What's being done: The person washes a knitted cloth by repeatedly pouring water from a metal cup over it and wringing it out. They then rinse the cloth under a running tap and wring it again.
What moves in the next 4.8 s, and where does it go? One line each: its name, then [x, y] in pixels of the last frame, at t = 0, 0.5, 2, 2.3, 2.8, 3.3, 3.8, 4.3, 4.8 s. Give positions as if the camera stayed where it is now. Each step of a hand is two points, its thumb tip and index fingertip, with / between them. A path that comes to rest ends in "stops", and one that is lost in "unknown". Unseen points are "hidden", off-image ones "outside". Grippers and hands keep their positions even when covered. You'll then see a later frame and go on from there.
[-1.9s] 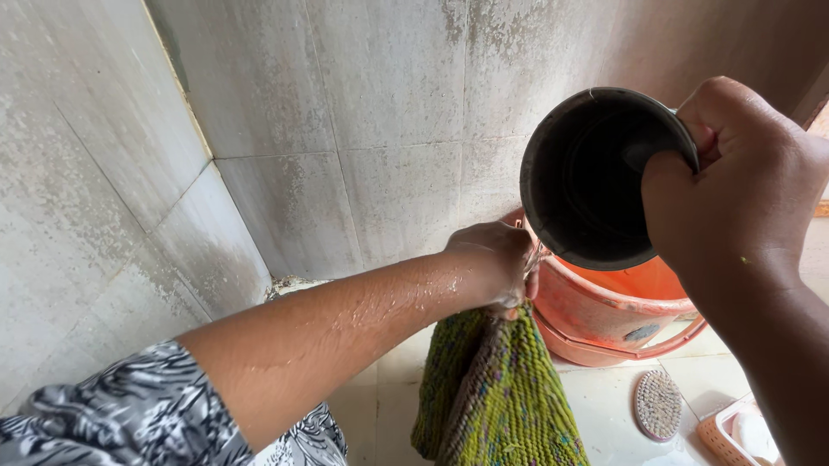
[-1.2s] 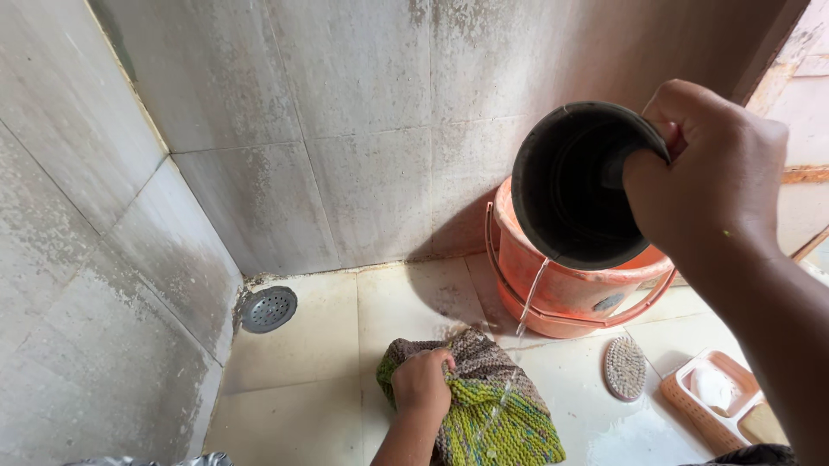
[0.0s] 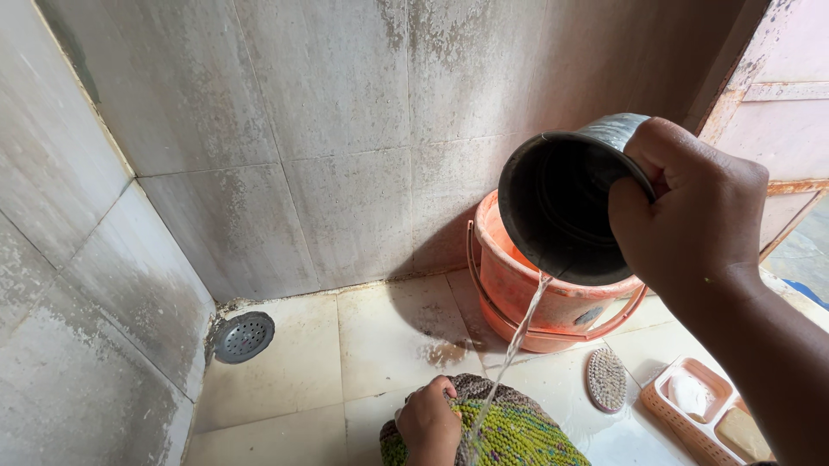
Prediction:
green and brown knitted cloth: [499, 427] [535, 412] [521, 425] [526, 435] [529, 440] stops
metal cup: [579, 205] [565, 188] [582, 246] [598, 276] [692, 385] [692, 412] [666, 427] [669, 427] [659, 420]
left hand: [452, 414]/[450, 397] [538, 361]/[529, 336] [518, 420]/[505, 389] [525, 401]/[505, 389] [538, 397]/[520, 383] [534, 410]/[517, 385] [531, 411]/[514, 381] [530, 415]/[516, 381] [529, 409]/[502, 368]
right hand: [640, 175]/[639, 177] [629, 162]/[631, 174] [635, 218]/[638, 209] [644, 267]/[638, 246] [726, 362]/[735, 365] [726, 402]/[734, 406] [700, 412]/[703, 424] [702, 412]/[703, 434] [660, 358]/[708, 358]

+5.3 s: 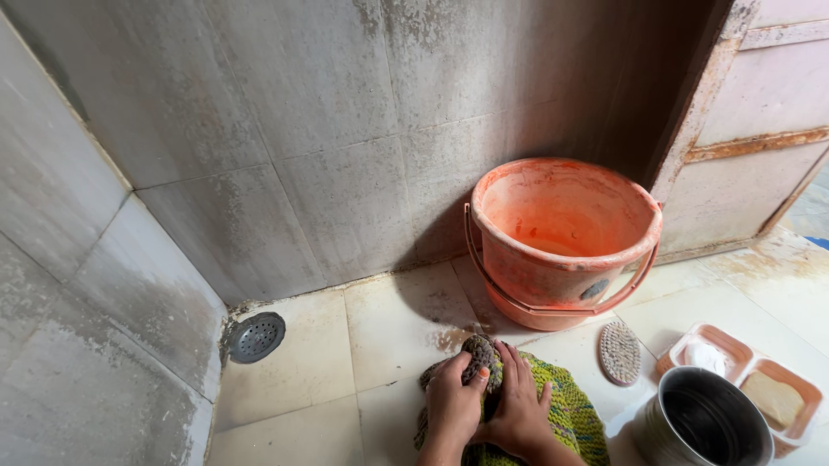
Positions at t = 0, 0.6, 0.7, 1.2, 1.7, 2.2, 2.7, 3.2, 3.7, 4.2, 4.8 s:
green and brown knitted cloth: [499, 408] [434, 326] [430, 344] [436, 384] [433, 381] [423, 407] [431, 399] [443, 423] [452, 400] [443, 427] [452, 376]
left hand: [487, 368]/[467, 354] [403, 306]/[367, 281] [407, 324]/[372, 309] [442, 375]/[420, 363] [444, 376]/[419, 358] [391, 318]/[414, 334] [369, 278]/[399, 305] [418, 337]/[420, 344] [425, 293]/[425, 304] [421, 359]/[417, 355] [432, 270]/[438, 277]
right hand: [465, 415]/[496, 339] [433, 293]/[450, 280] [446, 311]/[454, 303] [469, 377]/[490, 380] [468, 369]/[487, 376] [396, 335]/[416, 327] [385, 306]/[414, 287] [427, 334]/[438, 346] [440, 296]/[445, 310] [427, 349]/[439, 359] [452, 265]/[449, 276]

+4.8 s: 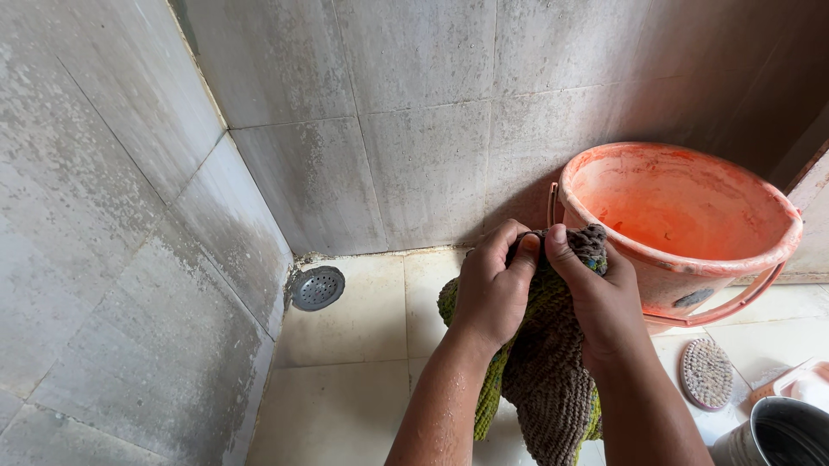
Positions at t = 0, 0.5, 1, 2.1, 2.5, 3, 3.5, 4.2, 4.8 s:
green and brown knitted cloth: [541, 349] [532, 358] [502, 400] [480, 384] [471, 381] [487, 362] [467, 389] [473, 350] [471, 365]
left hand: [535, 235]/[538, 245] [523, 246]/[528, 258] [473, 374]/[483, 346] [451, 338]/[423, 355] [445, 340]/[409, 352] [413, 338]/[446, 353] [410, 365]/[438, 377] [425, 320]/[433, 356] [450, 331]/[411, 354]
right hand: [559, 232]/[548, 245] [543, 239]/[535, 259] [480, 364]/[502, 347] [475, 345]/[500, 348] [482, 344]/[499, 354] [491, 299]/[512, 292] [490, 372]/[503, 366] [465, 290]/[484, 293] [470, 324]/[480, 328]

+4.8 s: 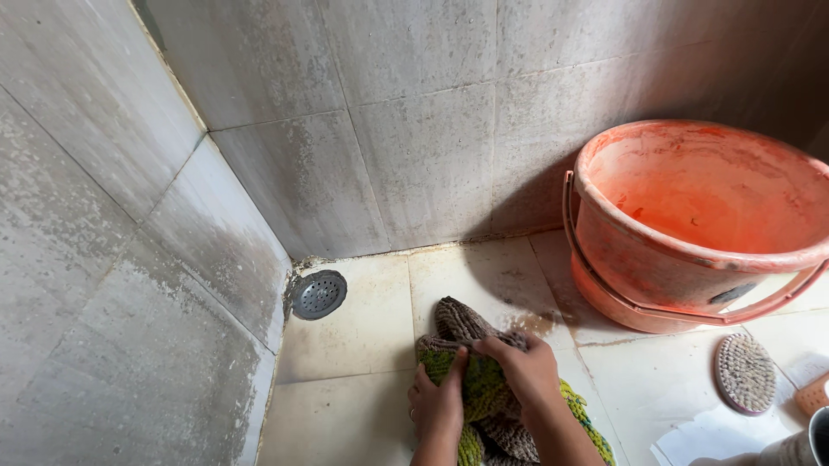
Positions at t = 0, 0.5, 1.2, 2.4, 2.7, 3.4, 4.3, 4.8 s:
green and brown knitted cloth: [486, 388] [527, 394] [479, 408] [481, 392] [526, 390] [572, 439] [546, 417] [532, 454]
left hand: [460, 348]/[417, 371] [487, 313]/[476, 320] [461, 343]/[451, 345] [446, 332]/[436, 349] [468, 311]/[464, 323] [567, 398]/[509, 311] [548, 465]/[468, 351] outside/[472, 359]
right hand: [483, 343]/[495, 346] [514, 319]/[535, 318] [469, 345]/[484, 347] [485, 299]/[494, 311] [547, 280]/[560, 296] [576, 320]/[634, 336] [579, 323]/[606, 348] [507, 365]/[525, 369]

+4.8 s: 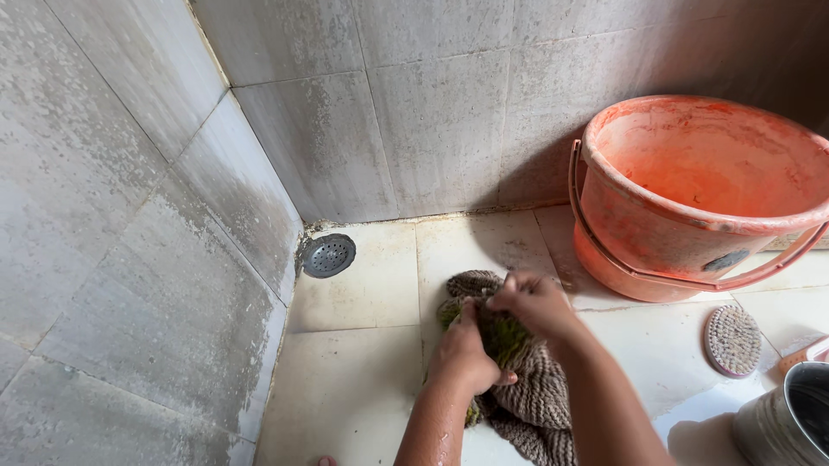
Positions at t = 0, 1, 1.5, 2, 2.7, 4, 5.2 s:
green and brown knitted cloth: [516, 369] [538, 389] [530, 363] [514, 344] [544, 381] [573, 150] [652, 154]
left hand: [519, 383]/[467, 294] [551, 322]/[547, 262] [477, 297]/[455, 310] [427, 300]/[425, 327] [513, 348]/[474, 342] outside [694, 165]/[689, 149]
right hand: [497, 296]/[513, 298] [557, 252]/[550, 260] [576, 253]/[594, 287] [599, 256]/[616, 290] [533, 322]/[539, 328] [518, 94]/[519, 58] [623, 24]/outside

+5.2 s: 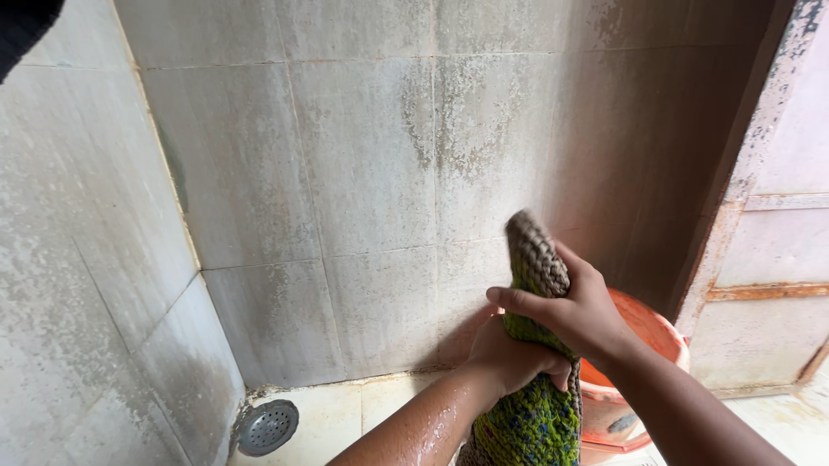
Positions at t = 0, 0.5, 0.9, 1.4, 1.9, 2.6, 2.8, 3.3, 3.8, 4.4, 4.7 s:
green and brown knitted cloth: [534, 375] [544, 390] [550, 365] [507, 313] [503, 327] [528, 355] [535, 350] [569, 351] [580, 375] [553, 360] [513, 359]
left hand: [563, 382]/[558, 369] [569, 390]/[558, 380] [565, 368]/[548, 350] [510, 273]/[513, 258] [491, 254]/[504, 254] [490, 271]/[488, 339] [494, 270]/[492, 321] [534, 398]/[512, 355] [558, 395]/[545, 388] [502, 294]/[496, 306] [473, 277]/[466, 295]
right hand: [499, 298]/[518, 243] [560, 236]/[549, 270] [561, 225]/[530, 246] [528, 359]/[497, 306] [480, 321]/[477, 307] [513, 276]/[503, 292] [521, 274]/[513, 290] [589, 266]/[573, 286] [596, 270]/[581, 292] [587, 274]/[572, 295] [563, 312]/[593, 364]

